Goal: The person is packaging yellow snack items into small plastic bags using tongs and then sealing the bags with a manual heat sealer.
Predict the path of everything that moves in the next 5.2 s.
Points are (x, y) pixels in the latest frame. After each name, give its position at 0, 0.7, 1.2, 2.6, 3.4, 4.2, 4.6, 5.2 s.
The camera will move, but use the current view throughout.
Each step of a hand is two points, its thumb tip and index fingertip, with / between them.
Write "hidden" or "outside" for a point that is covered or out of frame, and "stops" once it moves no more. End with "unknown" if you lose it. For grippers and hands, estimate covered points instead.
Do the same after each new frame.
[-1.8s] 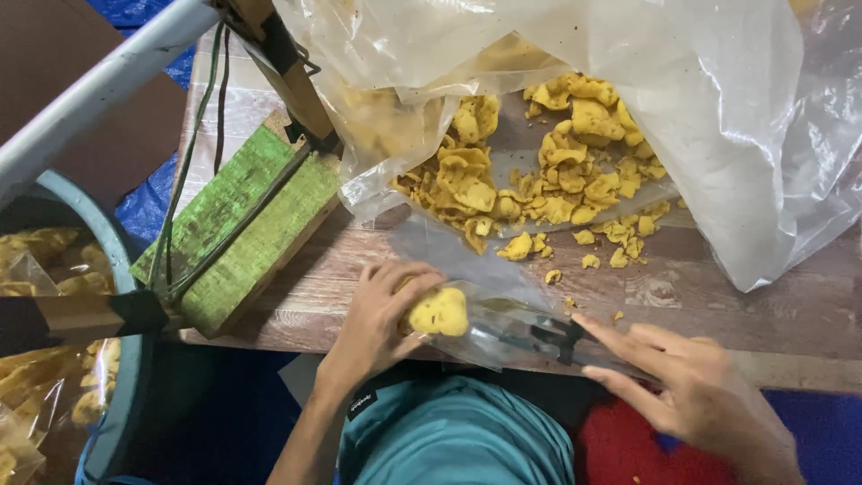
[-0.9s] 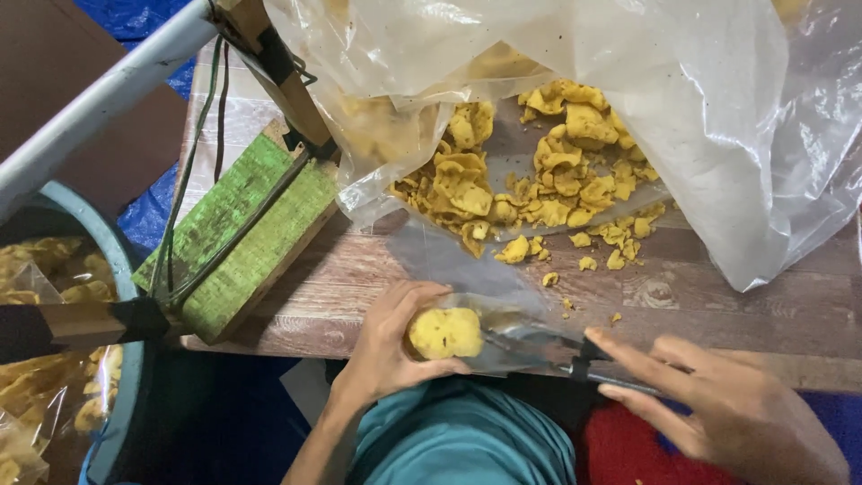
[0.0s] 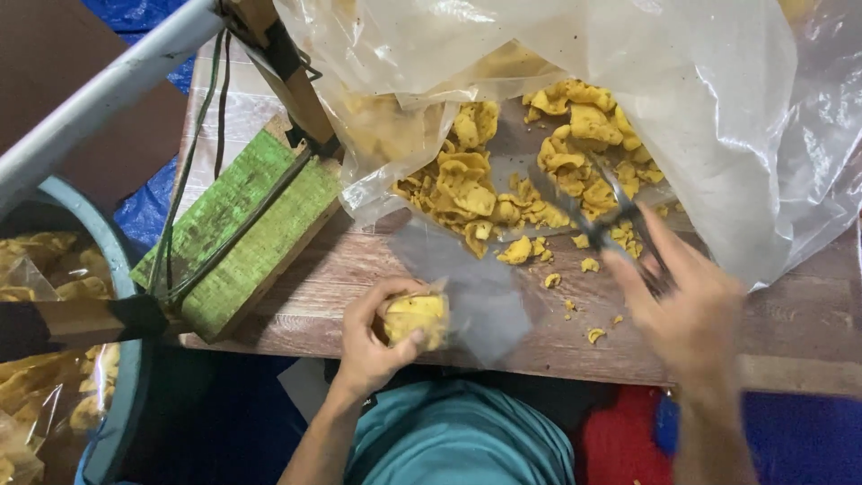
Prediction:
metal tongs with black tape: (613, 222) (612, 131) (646, 149) (620, 227) (597, 225) (580, 230) (551, 219) (586, 202)
small clear bag of yellow chips: (418, 319) (420, 316) (423, 320) (433, 283) (421, 298) (447, 314) (461, 333) (459, 326)
left hand: (422, 337)/(422, 294) (411, 303)/(406, 271) (442, 328)/(409, 274) (470, 336)/(421, 256) (430, 334)/(414, 282) (467, 353)/(446, 294) (472, 380)/(466, 307) (471, 368)/(463, 298)
right hand: (607, 263)/(642, 209) (594, 150)/(623, 135) (640, 157)/(640, 147) (616, 253)/(647, 218) (594, 257)/(620, 201) (583, 268)/(600, 206) (562, 251)/(564, 199) (593, 221)/(600, 197)

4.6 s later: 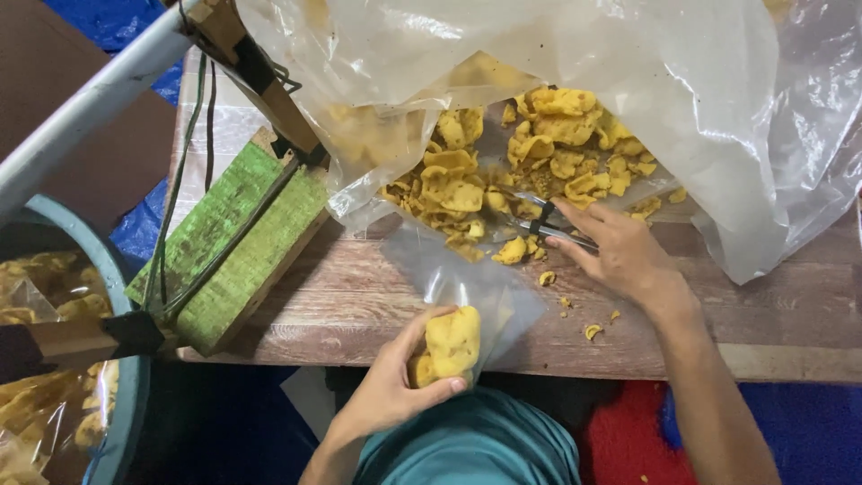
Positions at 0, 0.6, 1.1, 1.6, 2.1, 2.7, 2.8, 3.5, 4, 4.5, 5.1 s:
metal tongs with black tape: (541, 218) (575, 200) (571, 243) (543, 220) (521, 218) (534, 214) (548, 213) (607, 313) (603, 354) (674, 336) (577, 261)
small clear bag of yellow chips: (453, 338) (451, 331) (450, 334) (447, 334) (451, 334) (448, 334) (448, 335) (460, 347) (478, 372) (477, 353) (434, 327)
clump of yellow chips: hidden hidden hidden hidden (495, 181) (502, 191) (515, 183) (526, 303) (526, 368) (479, 344) hidden
left hand: (465, 385)/(457, 312) (465, 373)/(455, 303) (463, 377)/(451, 306) (462, 376)/(448, 306) (465, 380)/(453, 308) (461, 377)/(451, 307) (461, 379)/(450, 308) (461, 396)/(460, 320) (475, 410)/(482, 338) (480, 405)/(468, 316) (438, 366)/(436, 309)
right hand: (554, 251)/(553, 198) (582, 220)/(589, 194) (568, 271)/(581, 253) (536, 249)/(569, 212) (518, 242)/(528, 228) (543, 235)/(550, 218) (556, 230)/(562, 212) (637, 334)/(610, 296) (630, 379)/(597, 334) (723, 410)/(691, 284) (582, 299)/(603, 243)

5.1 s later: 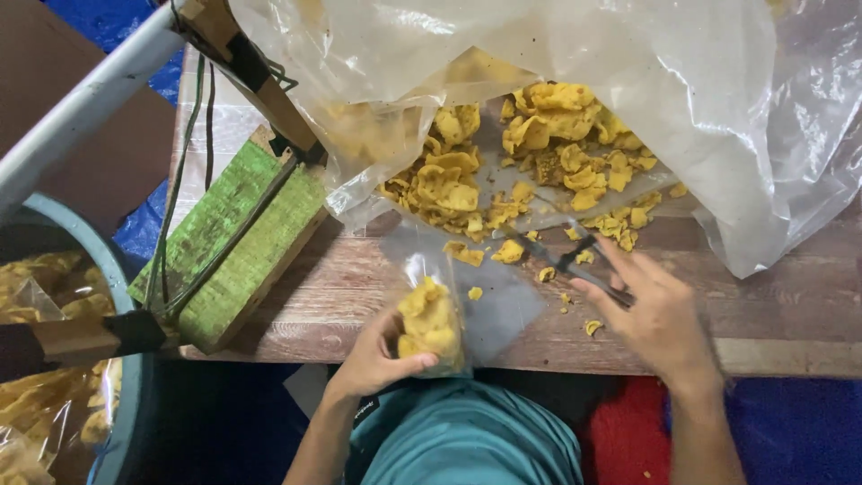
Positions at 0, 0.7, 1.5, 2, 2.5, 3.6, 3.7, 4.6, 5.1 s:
metal tongs with black tape: (574, 256) (565, 234) (570, 241) (596, 292) (641, 271) (599, 247) stops
small clear bag of yellow chips: (431, 323) (439, 325) (439, 330) (451, 337) (450, 336) (465, 379) (465, 380) (468, 339) (483, 360)
left hand: (435, 362)/(433, 306) (445, 364)/(445, 296) (443, 369)/(449, 300) (448, 384)/(461, 318) (444, 386)/(456, 316) (473, 433)/(473, 341) (473, 433)/(475, 345) (413, 332)/(414, 334) (428, 333)/(431, 319)
right hand: (579, 294)/(601, 237) (581, 253)/(580, 234) (580, 266)/(592, 246) (628, 311)/(603, 274) (668, 316)/(659, 235) (520, 368)/(520, 342) (521, 361)/(523, 360) (563, 340)/(563, 332) (562, 323)/(573, 321)

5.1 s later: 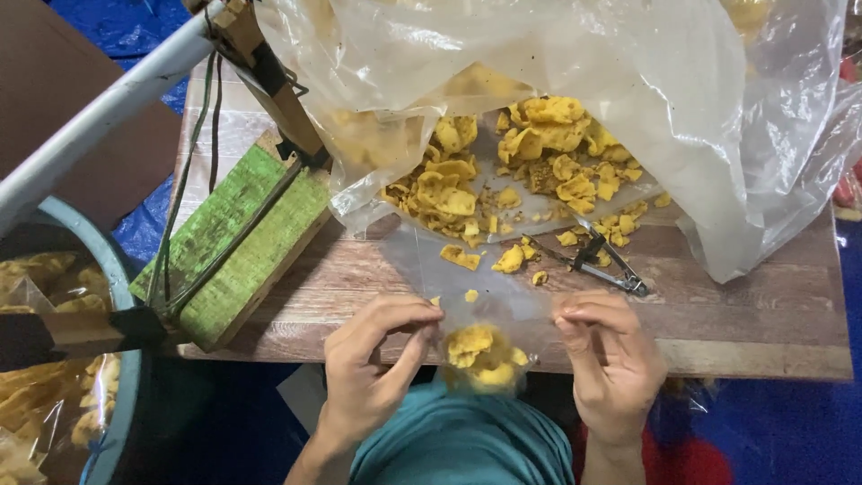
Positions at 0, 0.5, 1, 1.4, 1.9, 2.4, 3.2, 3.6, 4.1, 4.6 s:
small clear bag of yellow chips: (485, 353) (482, 321) (450, 343) (387, 311) (255, 298) (167, 254) (161, 247) (172, 253) (249, 294) (389, 317)
left hand: (433, 326)/(436, 313) (432, 313)/(433, 291) (394, 307)/(390, 303) (332, 307)/(311, 290) (182, 305)/(169, 303) (70, 265)/(52, 266) (22, 262)/(11, 263) (56, 272)/(42, 270) (232, 296)/(234, 294) (366, 294)/(369, 294)
right hand: (558, 319)/(569, 316) (546, 312)/(550, 296) (515, 298)/(525, 290) (449, 280)/(451, 262) (298, 229)/(301, 222) (178, 157)/(184, 150) (138, 145)/(147, 143) (163, 150)/(167, 152) (365, 253)/(375, 233) (406, 302)/(406, 297)

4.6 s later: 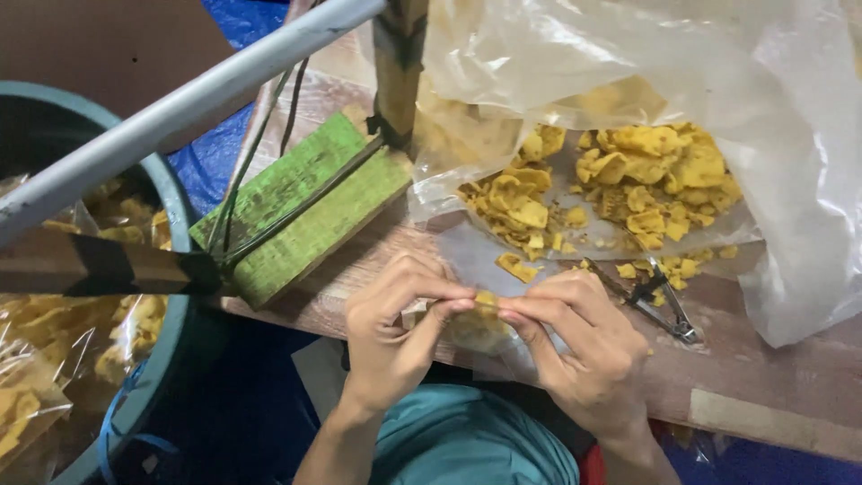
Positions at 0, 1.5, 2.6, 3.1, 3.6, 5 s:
small clear bag of yellow chips: (481, 321) (472, 326) outside hidden hidden hidden
left hand: (468, 294)/(471, 294) (398, 276)/(435, 289) (397, 298)/(396, 301) (439, 308)/(433, 293) (499, 355)/(489, 308) (478, 318)/(459, 272)
right hand: (505, 310)/(505, 304) (526, 300)/(500, 300) outside (533, 401)/(538, 373) (508, 380)/(509, 348) (525, 355)/(534, 318)

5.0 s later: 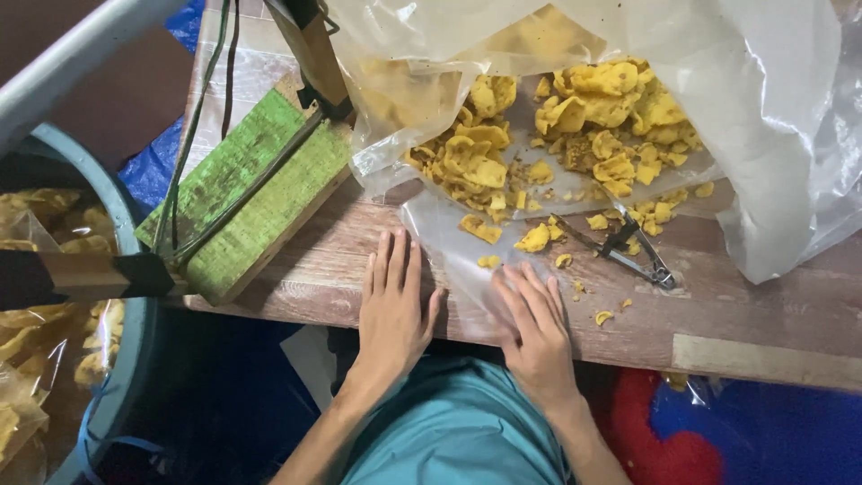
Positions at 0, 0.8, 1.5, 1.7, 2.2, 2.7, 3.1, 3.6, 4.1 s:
empty small clear plastic bag: (465, 263) (476, 246) (489, 258) (503, 264) (520, 314) (477, 369) (472, 354) (436, 347) (481, 305)
left hand: (441, 287)/(415, 242) (496, 346)/(500, 322) (475, 332)/(474, 311) (479, 330)/(471, 292) (526, 329)/(520, 306) (494, 335)/(456, 340) (500, 406)/(518, 295) (459, 352)/(515, 297) (464, 328)/(490, 271)
right hand: (489, 320)/(496, 281) (530, 296)/(541, 301) (558, 290)/(547, 278) (561, 284)/(558, 270) (592, 355)/(588, 345) (511, 359)/(501, 359) (493, 339)/(482, 315) (506, 341)/(501, 342) (509, 313)/(518, 308)

